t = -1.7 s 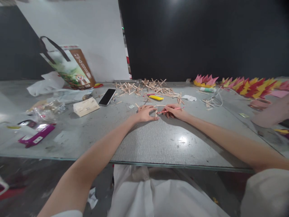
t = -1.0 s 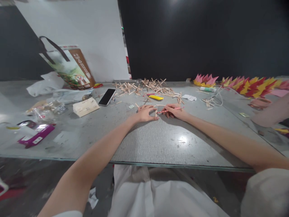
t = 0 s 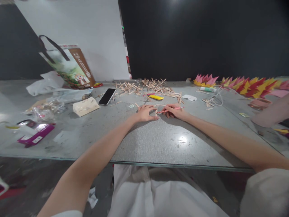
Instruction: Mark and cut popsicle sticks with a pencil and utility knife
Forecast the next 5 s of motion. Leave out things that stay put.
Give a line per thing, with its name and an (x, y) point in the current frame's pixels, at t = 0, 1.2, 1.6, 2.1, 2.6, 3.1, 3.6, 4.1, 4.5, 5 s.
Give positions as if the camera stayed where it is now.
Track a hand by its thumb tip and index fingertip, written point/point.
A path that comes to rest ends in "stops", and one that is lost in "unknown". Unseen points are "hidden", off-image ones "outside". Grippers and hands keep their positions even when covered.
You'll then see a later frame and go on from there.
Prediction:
pink pencil: (172, 110) (172, 110) (173, 107) (172, 106) (172, 106) (175, 105) (175, 106) (175, 106) (174, 103) (173, 99)
left hand: (160, 119)/(157, 109) (160, 119)/(157, 107) (159, 119)/(156, 109) (160, 117)/(162, 104) (159, 116)/(160, 103) (154, 107)/(154, 102) (151, 106)/(150, 103) (151, 105)/(151, 104) (153, 106)/(152, 105) (155, 112)/(155, 115)
right hand: (164, 108)/(163, 114) (164, 107)/(163, 113) (167, 103)/(164, 107) (168, 101)/(165, 105) (168, 102)/(165, 105) (169, 99)/(167, 103) (169, 99)/(166, 107) (169, 100)/(167, 108) (168, 105)/(169, 97) (167, 106)/(164, 98)

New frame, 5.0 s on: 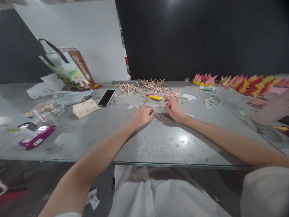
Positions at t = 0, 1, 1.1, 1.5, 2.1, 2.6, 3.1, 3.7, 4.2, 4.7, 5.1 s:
pink pencil: (172, 99) (170, 106) (170, 106) (169, 108) (169, 108) (169, 107) (174, 104) (179, 101) stops
wooden popsicle stick: (158, 118) (160, 117) (160, 118) (161, 118) (161, 118) (160, 118) (160, 117) (159, 116) (148, 112) stops
left hand: (154, 112)/(155, 115) (164, 122)/(161, 113) (165, 122)/(161, 114) (165, 123)/(161, 116) (165, 123)/(161, 115) (165, 123)/(161, 115) (164, 123)/(161, 114) (163, 119)/(160, 118) (145, 105)/(148, 105) (151, 117)/(150, 109) (151, 117)/(149, 109)
right hand: (166, 106)/(162, 98) (160, 114)/(163, 116) (160, 115)/(164, 116) (161, 115)/(164, 116) (161, 116)/(164, 116) (161, 115)/(164, 116) (162, 108)/(164, 110) (165, 103)/(167, 106) stops

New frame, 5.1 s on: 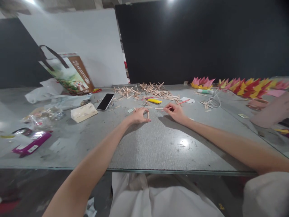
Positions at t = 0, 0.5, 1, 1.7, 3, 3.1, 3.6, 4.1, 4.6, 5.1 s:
pink pencil: (177, 105) (177, 105) (173, 108) (172, 107) (172, 114) stops
wooden popsicle stick: (148, 115) (154, 116) (161, 117) (158, 117) stops
left hand: (150, 121)/(149, 113) (155, 110)/(151, 110) (161, 122)/(159, 123) (159, 123)/(157, 122) (157, 124)/(158, 114) stops
right hand: (164, 109)/(165, 111) (163, 108)/(165, 111) (167, 103)/(173, 107) (168, 103)/(165, 107) (160, 115)/(162, 118) stops

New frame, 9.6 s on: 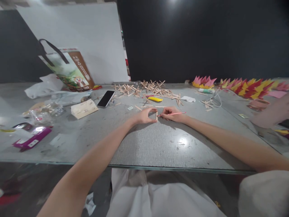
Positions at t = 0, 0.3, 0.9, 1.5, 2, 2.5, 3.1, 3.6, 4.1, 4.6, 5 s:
pink pencil: (173, 114) (172, 114) (174, 111) (174, 110) (172, 111) (164, 115) (151, 121) stops
yellow utility knife: (155, 99) (155, 99) (155, 99) (155, 99) (155, 99) (155, 99) (155, 99) (154, 99) (163, 95) (168, 94) (168, 101)
wooden popsicle stick: (157, 117) (157, 117) (157, 116) (158, 118) (159, 117) (158, 115) (158, 116) (160, 116) (161, 116) (161, 122) (161, 122)
small pink cutter: (149, 96) (149, 96) (149, 96) (149, 96) (149, 96) (149, 96) (149, 96) (149, 96) (159, 97) (163, 107) (163, 107)
left hand: (158, 122)/(158, 111) (158, 122)/(158, 111) (158, 122)/(158, 111) (156, 118)/(157, 110) (154, 114)/(156, 114) (154, 114)/(155, 115) (154, 112)/(153, 114) (156, 115)/(156, 116) (155, 116)/(156, 116) stops
right hand: (160, 115)/(164, 117) (160, 115)/(164, 117) (162, 109)/(164, 111) (163, 108)/(165, 110) (162, 109)/(162, 110) (164, 112)/(158, 107) (164, 111)/(159, 106) (157, 103)/(156, 99) (169, 95)/(167, 95) (172, 82)/(173, 84) (168, 91)/(170, 95)

